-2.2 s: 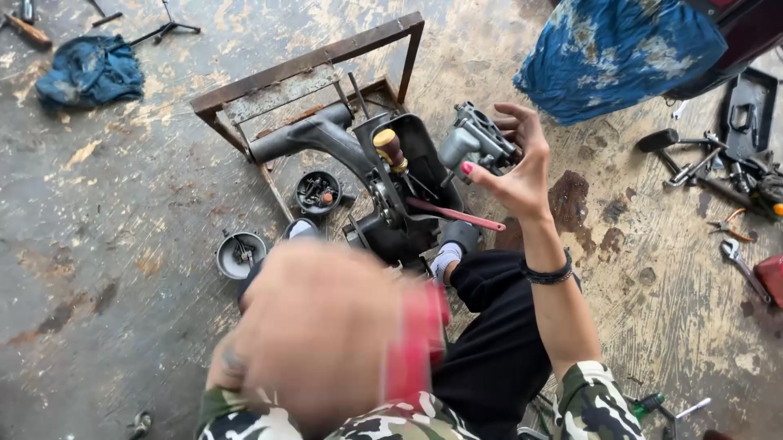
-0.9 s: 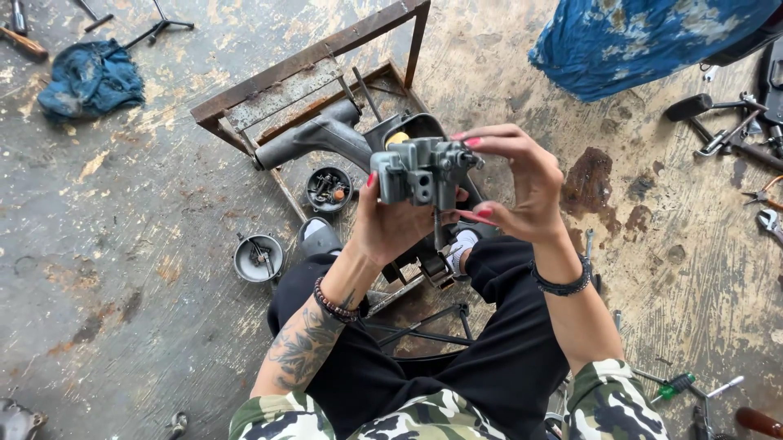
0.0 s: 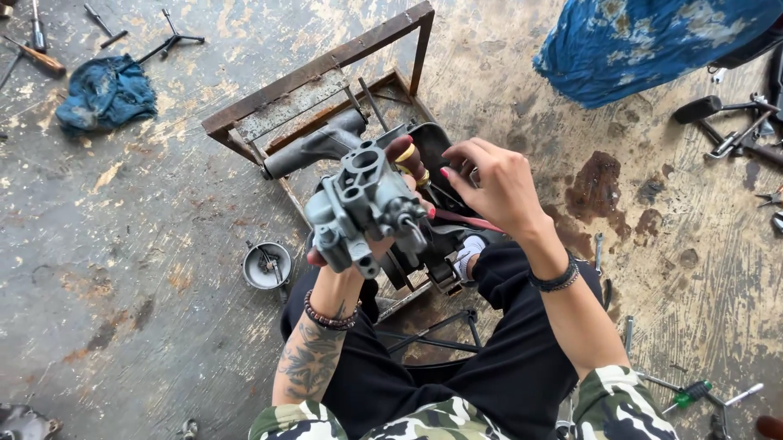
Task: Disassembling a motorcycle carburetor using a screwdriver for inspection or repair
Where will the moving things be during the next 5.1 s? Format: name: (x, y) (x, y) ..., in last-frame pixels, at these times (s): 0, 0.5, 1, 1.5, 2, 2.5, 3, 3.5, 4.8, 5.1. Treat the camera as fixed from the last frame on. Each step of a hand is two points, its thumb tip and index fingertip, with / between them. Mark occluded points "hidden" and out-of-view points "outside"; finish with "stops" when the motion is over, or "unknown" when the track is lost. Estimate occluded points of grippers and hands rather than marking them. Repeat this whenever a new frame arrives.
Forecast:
grey metal carburetor: (365, 208) (383, 213) (394, 221) (383, 211) (398, 201) (379, 191) (383, 185) (399, 191) (375, 220) (374, 227)
red toothbrush: (467, 220) (467, 220) (467, 220) (467, 220) (470, 207) (472, 194) (497, 174) (475, 216) (440, 230) (500, 202)
left hand: (363, 212)/(411, 156) (322, 225)/(357, 170) (341, 241)/(372, 149) (347, 255)/(366, 138) (351, 220)/(389, 162) (316, 216)/(374, 144) (323, 190)/(385, 165) (357, 237)/(400, 138) (384, 255)/(357, 170) (370, 239)/(383, 159)
right hand: (447, 173)/(448, 157) (419, 192)/(417, 143) (432, 176)/(425, 139) (452, 194)/(466, 186) (452, 224)/(466, 219) (479, 190)/(485, 187) (517, 168)/(506, 160) (478, 214)/(473, 198) (466, 233)/(461, 221) (518, 205)/(508, 199)

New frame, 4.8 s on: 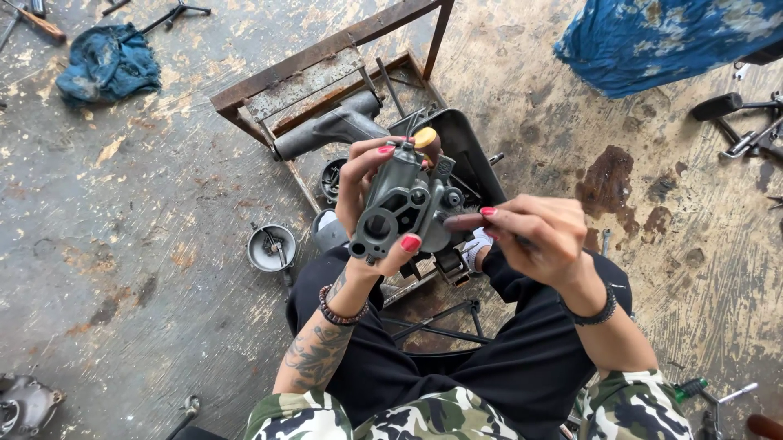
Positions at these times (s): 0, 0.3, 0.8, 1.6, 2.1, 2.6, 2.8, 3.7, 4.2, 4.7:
grey metal carburetor: (406, 205) (406, 213) (441, 222) (432, 203) (405, 216) (449, 220) (446, 219) (454, 219) (448, 220) (450, 188)
red toothbrush: (499, 220) (570, 193) (571, 191) (520, 213) (501, 232) (532, 196) (535, 199) (542, 210) (567, 192) (582, 167)
left hand: (415, 243)/(389, 152) (404, 226)/(417, 142) (455, 234)/(453, 143) (448, 255)/(406, 133) (444, 273)/(376, 158) (450, 268)/(445, 140) (430, 257)/(442, 136) (450, 252)/(468, 150) (440, 239)/(457, 147) (375, 162)/(467, 134)
right hand: (496, 223)/(490, 211) (553, 196)/(540, 189) (523, 209)/(537, 206) (518, 215)/(512, 200) (504, 227)/(495, 226) (527, 202)/(498, 213) (529, 212)/(504, 218) (497, 236)/(510, 222) (522, 218)/(538, 205) (575, 166)/(590, 154)

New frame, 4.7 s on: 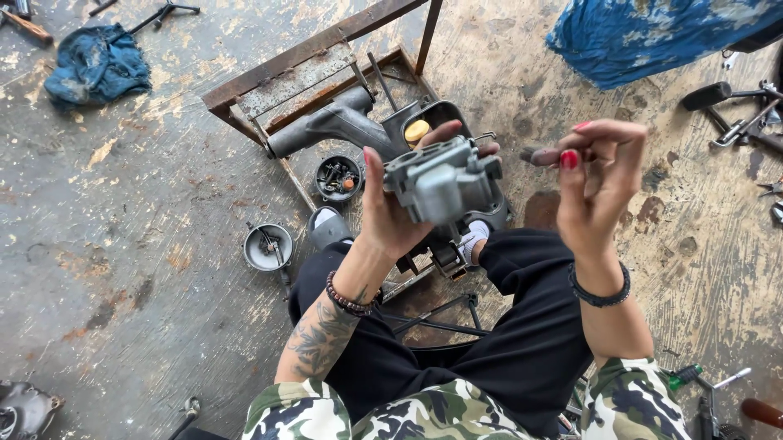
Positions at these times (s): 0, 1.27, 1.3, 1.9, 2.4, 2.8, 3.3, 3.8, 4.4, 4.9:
grey metal carburetor: (443, 178) (385, 154) (385, 155) (397, 173) (387, 184) (390, 180) (421, 182) (421, 198) (426, 201) (421, 208)
red toothbrush: (573, 154) (494, 169) (506, 162) (489, 203) (479, 209) (505, 207) (523, 175) (546, 168) (536, 195) (539, 199)
left hand: (368, 154)/(459, 125) (319, 176)/(367, 103) (314, 176)/(374, 105) (343, 150)/(425, 127) (340, 172)/(427, 123) (351, 154)/(425, 137) (379, 156)/(429, 136) (388, 163)/(438, 145) (404, 155)/(466, 174) (396, 166)/(461, 179)
right hand: (565, 154)/(580, 141) (489, 176)/(491, 167) (499, 170)/(504, 165) (493, 208)/(493, 189) (488, 222)/(481, 206) (530, 216)/(516, 205) (519, 181)/(515, 169) (544, 178)/(545, 160) (526, 211)/(525, 189) (535, 213)/(534, 188)

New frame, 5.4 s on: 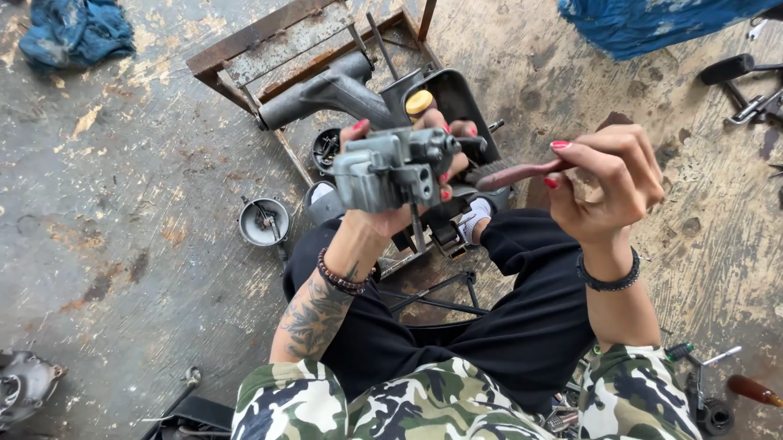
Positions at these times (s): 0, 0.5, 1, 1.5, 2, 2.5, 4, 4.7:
grey metal carburetor: (391, 169) (350, 154) (411, 171) (417, 177) (398, 180) (413, 188) (406, 181) (422, 186)
red toothbrush: (551, 166) (495, 181) (533, 149) (577, 172) (477, 202) (485, 219) (484, 219) (506, 209)
left hand: (360, 121)/(433, 130) (314, 111)/(403, 105) (376, 123)/(461, 127) (374, 137)/(466, 129) (346, 170)/(420, 115) (387, 208)/(426, 120) (378, 206)/(414, 121) (387, 202)/(434, 131)
right hand: (560, 172)/(567, 147) (502, 190)/(511, 168) (547, 154)/(538, 138) (563, 185)/(585, 161) (473, 202)/(478, 199) (500, 229)/(489, 207) (471, 231)/(483, 214) (498, 216)/(510, 203)

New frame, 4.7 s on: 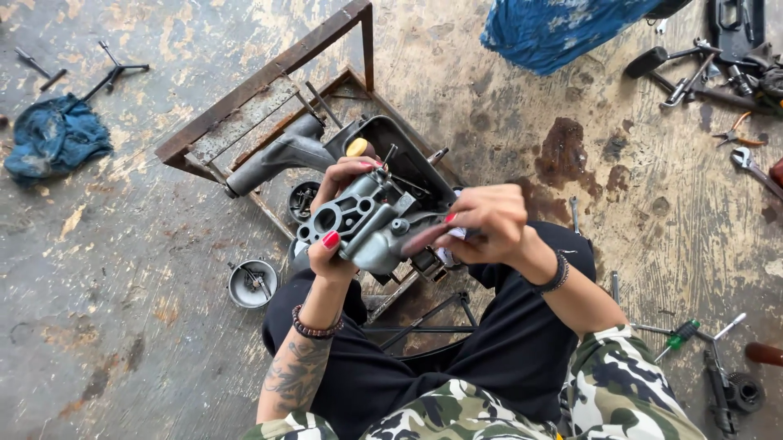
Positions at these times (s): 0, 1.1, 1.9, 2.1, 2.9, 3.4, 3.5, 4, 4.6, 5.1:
grey metal carburetor: (363, 222) (405, 229) (409, 236) (407, 235) (396, 230) (356, 205) (361, 207) (370, 229) (397, 222) (411, 211)
red toothbrush: (445, 229) (469, 192) (475, 188) (488, 162) (485, 169) (431, 195) (432, 203) (449, 231) (463, 217) (480, 194)
left hand: (332, 243)/(366, 174) (407, 250)/(415, 177) (407, 264)/(419, 181) (404, 266)/(419, 181) (358, 240)/(417, 180) (333, 174)/(405, 159) (335, 173)/(404, 160) (347, 177)/(400, 166) (327, 171)/(373, 156) (425, 228)/(418, 178)
right hand: (438, 236)/(449, 222) (450, 186)/(464, 189) (450, 185)/(468, 196) (464, 167)/(476, 176) (460, 164)/(476, 176) (400, 222)/(399, 163) (402, 204)/(397, 175) (398, 248)/(389, 203) (406, 227)/(408, 195) (415, 197)/(421, 178)

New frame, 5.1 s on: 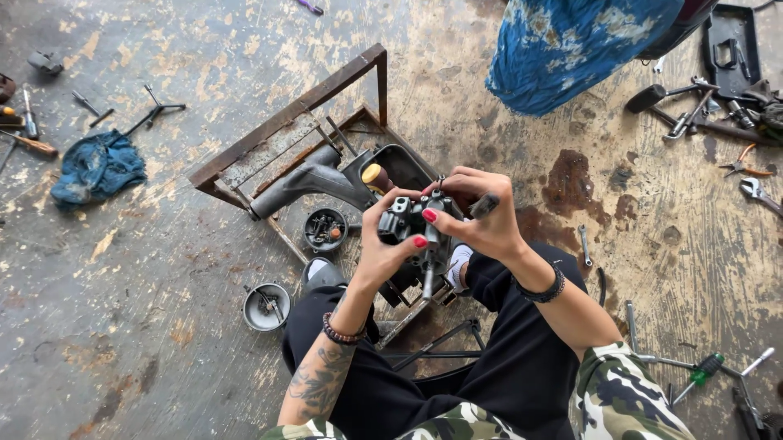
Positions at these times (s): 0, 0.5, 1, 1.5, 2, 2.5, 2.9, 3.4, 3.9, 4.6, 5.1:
grey metal carburetor: (418, 225) (416, 226) (417, 239) (404, 241) (404, 241) (391, 235) (372, 223) (343, 212) (347, 220) (344, 223) (340, 221)
red toothbrush: (480, 208) (463, 197) (475, 197) (470, 184) (470, 195) (452, 201) (439, 161) (412, 190) (414, 190) (424, 183) (422, 181)
left hand: (431, 240)/(424, 197) (388, 188)/(412, 185) (378, 192)/(413, 192) (359, 194)/(398, 193) (366, 193)/(407, 194) (344, 202)/(389, 205) (319, 195)/(380, 186) (297, 192)/(349, 181) (309, 193)/(352, 186) (308, 195)/(350, 186) (302, 196)/(347, 186)
right hand: (422, 210)/(426, 194) (454, 207)/(447, 203) (430, 205)/(462, 211) (424, 190)/(457, 199) (432, 197)/(461, 205) (424, 199)/(445, 207) (444, 158)/(440, 164) (420, 201)/(423, 185) (428, 210)/(420, 200) (435, 203)/(428, 199) (419, 202)/(424, 194)

